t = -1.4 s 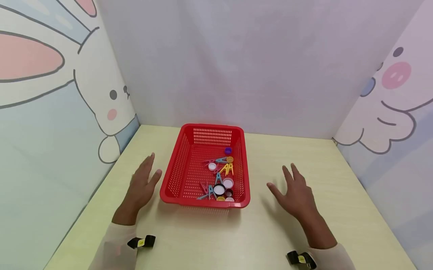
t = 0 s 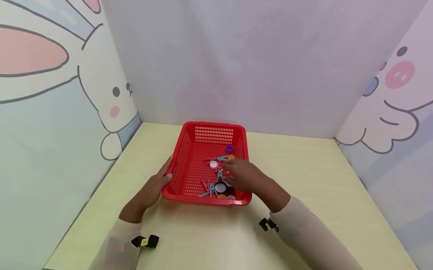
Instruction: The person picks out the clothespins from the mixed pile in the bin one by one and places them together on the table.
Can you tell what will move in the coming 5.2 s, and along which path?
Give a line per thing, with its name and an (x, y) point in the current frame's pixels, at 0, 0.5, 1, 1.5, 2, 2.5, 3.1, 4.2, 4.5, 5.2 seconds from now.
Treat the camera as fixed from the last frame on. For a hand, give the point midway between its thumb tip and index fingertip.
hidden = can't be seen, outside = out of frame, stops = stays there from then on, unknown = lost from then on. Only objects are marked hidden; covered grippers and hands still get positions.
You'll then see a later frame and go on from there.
blue clothespin: (220, 175) (220, 175) (219, 175) (219, 175) (218, 175) (218, 175) hidden (254, 136) (258, 139) (257, 152)
right hand: (223, 180) (222, 187) (221, 191) (222, 193) (222, 193) (220, 185) (221, 178) (253, 139) (258, 141) (257, 158)

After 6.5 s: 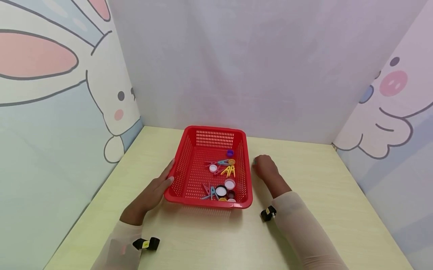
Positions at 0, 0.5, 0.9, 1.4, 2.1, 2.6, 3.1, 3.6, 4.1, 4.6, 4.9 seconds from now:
right hand: (258, 168) (256, 162) (256, 156) (248, 153) (220, 180) (217, 200) (217, 205) (215, 206) (215, 205) stops

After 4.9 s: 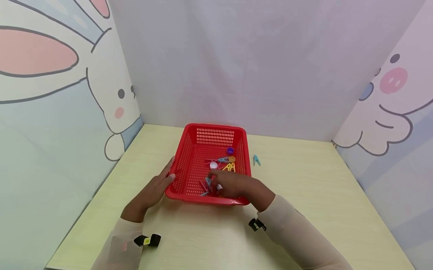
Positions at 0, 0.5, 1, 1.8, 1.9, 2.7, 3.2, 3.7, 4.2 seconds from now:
blue clothespin: (208, 183) (199, 152) stops
right hand: (215, 200) (214, 185) (223, 178) (226, 169) (226, 168) (228, 172) stops

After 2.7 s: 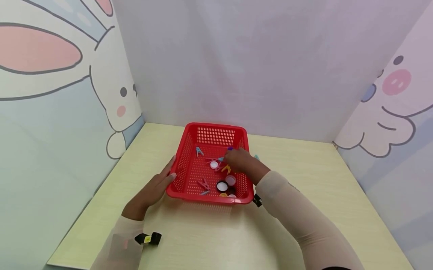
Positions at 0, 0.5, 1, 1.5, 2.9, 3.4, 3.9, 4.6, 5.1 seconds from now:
blue clothespin: (221, 159) (221, 159) (221, 159) (221, 159) (221, 147) (223, 149) (240, 144) (267, 149) (268, 157)
right hand: (228, 171) (228, 171) (230, 173) (230, 173) (224, 162) (227, 161) (242, 152) (268, 153) (269, 159)

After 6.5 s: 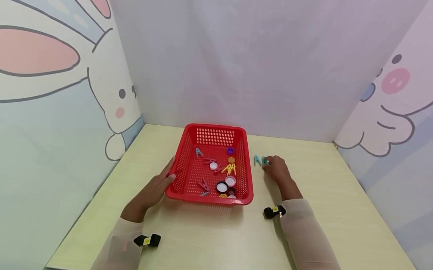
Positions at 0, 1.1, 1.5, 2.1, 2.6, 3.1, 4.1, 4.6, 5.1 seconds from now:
right hand: (266, 164) (266, 164) (268, 158) (249, 153) (221, 178) (203, 196) (202, 200) (206, 201) (203, 198)

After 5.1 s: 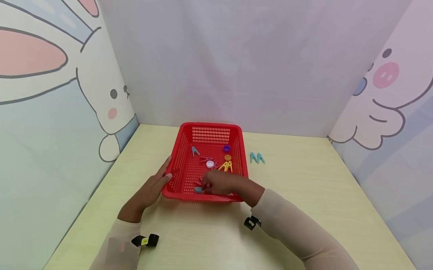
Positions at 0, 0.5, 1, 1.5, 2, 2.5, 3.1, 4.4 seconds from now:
blue clothespin: (200, 190) (199, 188) (201, 184) (204, 173) (222, 159) (244, 144) (266, 146) (267, 158)
right hand: (201, 197) (200, 195) (202, 190) (203, 179) (222, 165) (245, 147) (268, 148) (268, 159)

